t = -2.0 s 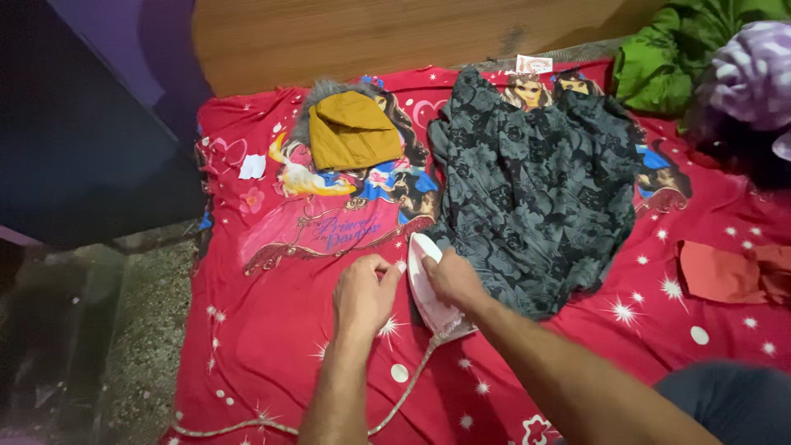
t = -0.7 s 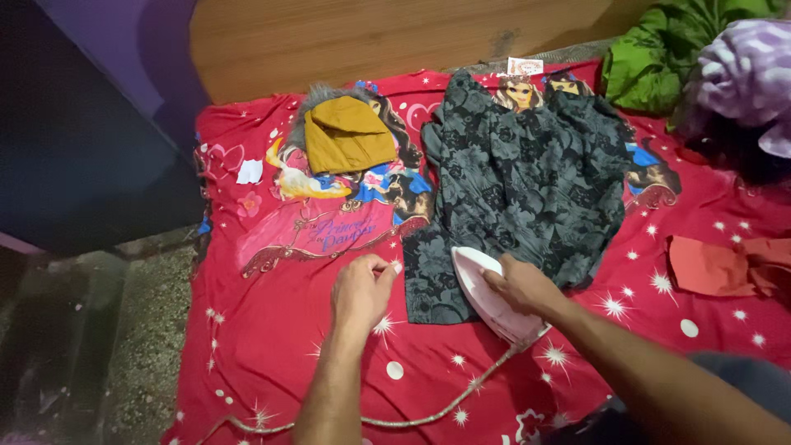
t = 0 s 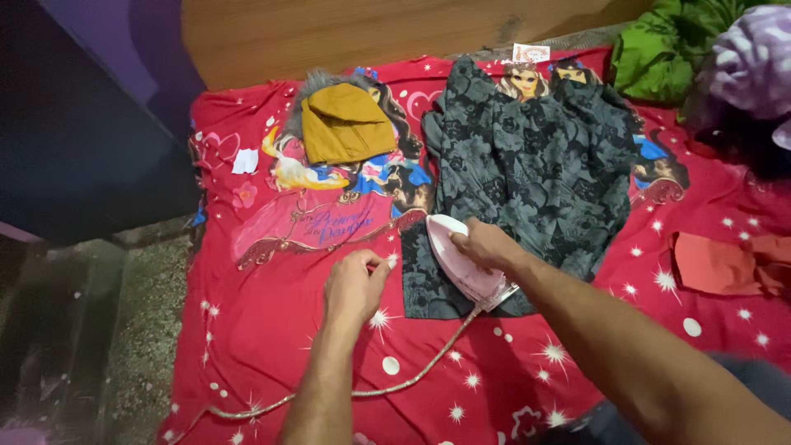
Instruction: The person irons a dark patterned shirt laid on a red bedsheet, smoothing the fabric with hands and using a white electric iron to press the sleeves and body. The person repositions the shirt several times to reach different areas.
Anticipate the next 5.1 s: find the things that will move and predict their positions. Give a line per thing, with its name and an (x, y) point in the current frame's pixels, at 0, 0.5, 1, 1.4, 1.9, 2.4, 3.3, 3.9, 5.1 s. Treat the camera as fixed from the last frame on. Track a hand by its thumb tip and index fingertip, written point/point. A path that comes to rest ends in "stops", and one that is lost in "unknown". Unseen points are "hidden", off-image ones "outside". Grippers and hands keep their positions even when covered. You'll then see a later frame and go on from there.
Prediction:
white electric iron: (470, 263) (486, 295) (458, 265) (468, 282) (465, 293) (441, 282) (489, 310) (480, 284) (445, 312)
right hand: (454, 237)/(471, 241) (473, 267)/(488, 268) (445, 239)/(461, 241) (452, 257)/(466, 261) (448, 270)/(463, 276) (424, 257)/(438, 266) (474, 283)/(494, 277) (466, 256)/(483, 258) (428, 286)/(451, 278)

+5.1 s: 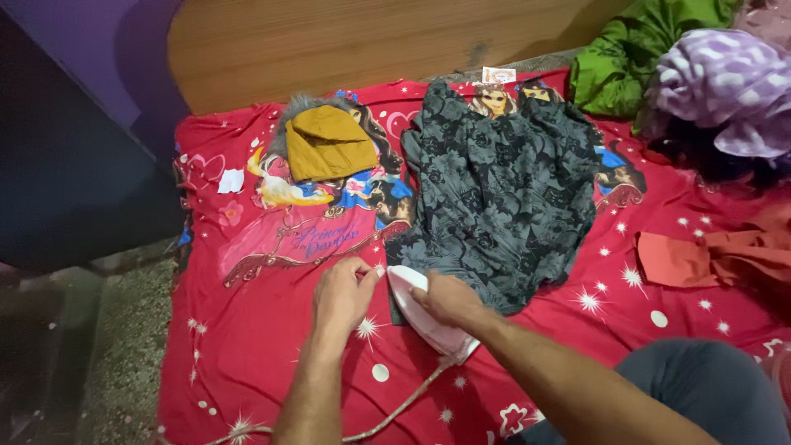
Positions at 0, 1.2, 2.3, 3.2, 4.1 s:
white electric iron: (431, 314) (448, 269) (456, 306) (445, 266) (462, 309)
right hand: (414, 290)/(435, 282) (433, 246)/(447, 250) (440, 283)/(460, 279) (428, 242)/(444, 247) (449, 285)/(468, 281)

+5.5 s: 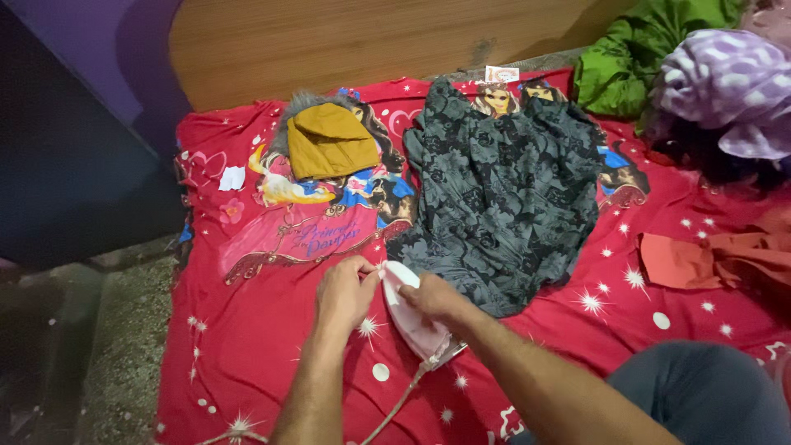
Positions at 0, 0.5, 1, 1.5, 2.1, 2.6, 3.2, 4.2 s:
white electric iron: (420, 315) (437, 313) (469, 292) (444, 262) (468, 302) (428, 298) (413, 296) (464, 291)
left hand: (379, 271)/(371, 272) (389, 278)/(377, 277) (396, 283)/(383, 285) (390, 278)/(378, 283) (389, 278)/(377, 283) (373, 269)/(365, 271) (372, 268)/(365, 271) (381, 274)/(373, 275)
right hand: (401, 288)/(417, 285) (421, 287)/(443, 281) (454, 266)/(474, 265) (428, 238)/(445, 242) (451, 278)/(466, 281) (411, 272)/(428, 282) (395, 267)/(414, 277) (449, 266)/(470, 268)

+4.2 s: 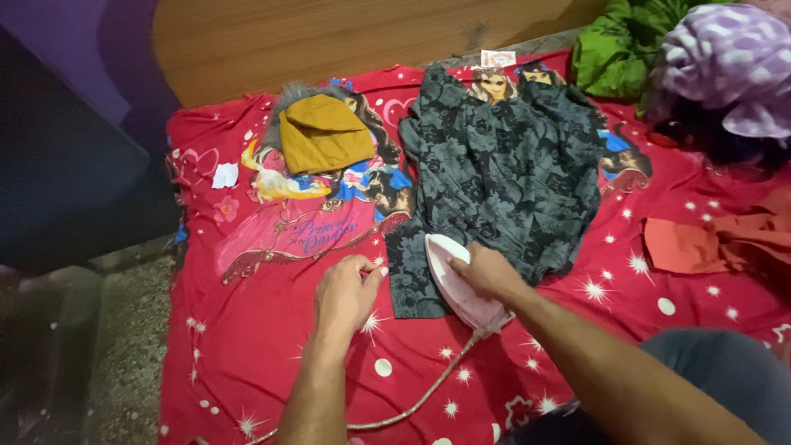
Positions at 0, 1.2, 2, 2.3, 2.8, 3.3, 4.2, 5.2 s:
white electric iron: (466, 286) (471, 311) (437, 266) (426, 296) (421, 294) (460, 273) (471, 284) (450, 322)
right hand: (451, 260)/(471, 261) (458, 289)/(475, 283) (420, 243)/(436, 257) (409, 269)/(424, 276) (403, 268)/(424, 264) (445, 248)/(464, 248) (455, 261)/(470, 270) (432, 298)/(454, 289)

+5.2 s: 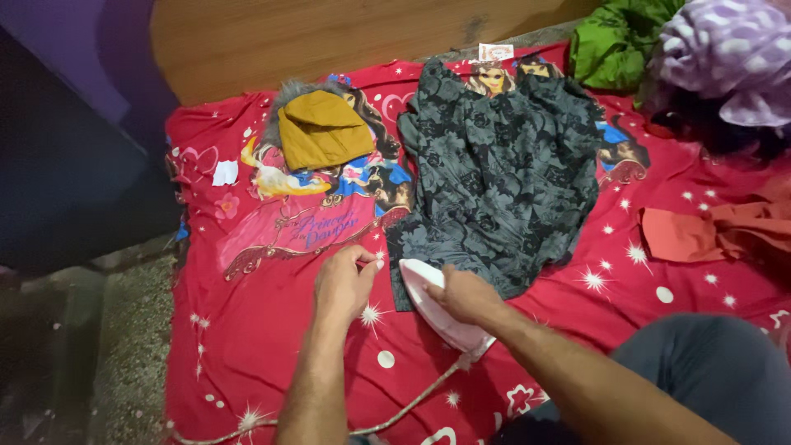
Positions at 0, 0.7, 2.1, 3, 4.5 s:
white electric iron: (446, 309) (468, 269) (233, 297) (256, 304) (256, 304)
dark floral patterned shirt: (498, 179) (498, 179) (498, 179) (498, 179) (485, 191)
left hand: (378, 263)/(371, 262) (378, 263)/(371, 260) (343, 222)/(338, 221) (384, 248)/(375, 251) (453, 292)/(448, 259)
right hand: (428, 286)/(450, 277) (452, 245)/(469, 248) (255, 338)/(243, 306) (374, 309)/(373, 296) (456, 303)/(444, 290)

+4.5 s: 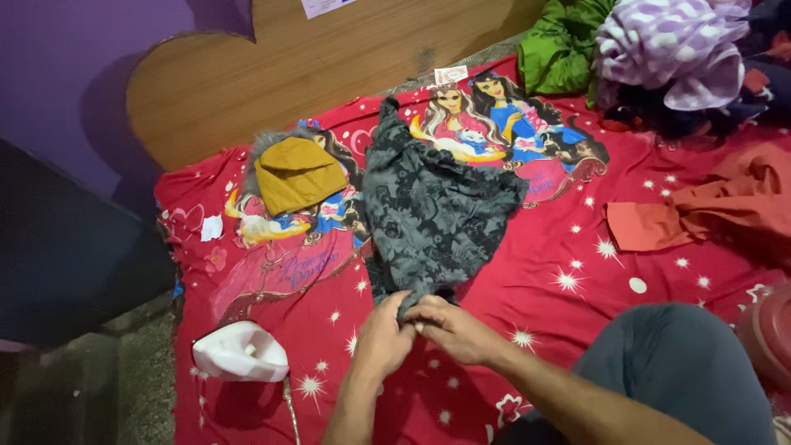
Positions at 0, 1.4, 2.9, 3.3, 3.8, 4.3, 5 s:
dark floral patterned shirt: (433, 216) (391, 234) (375, 234) (361, 248) (356, 245) (356, 265) (356, 276)
left hand: (414, 319)/(407, 287) (311, 281)/(304, 285) (338, 290)/(328, 284) (306, 290)/(298, 285) (375, 306)/(365, 292) (281, 296)/(275, 297) (194, 308)/(189, 314)
right hand: (420, 329)/(407, 318) (422, 248)/(420, 253) (414, 241)/(412, 229) (427, 237)/(426, 229) (379, 290)/(373, 285) (426, 285)/(424, 276) (476, 268)/(481, 262)

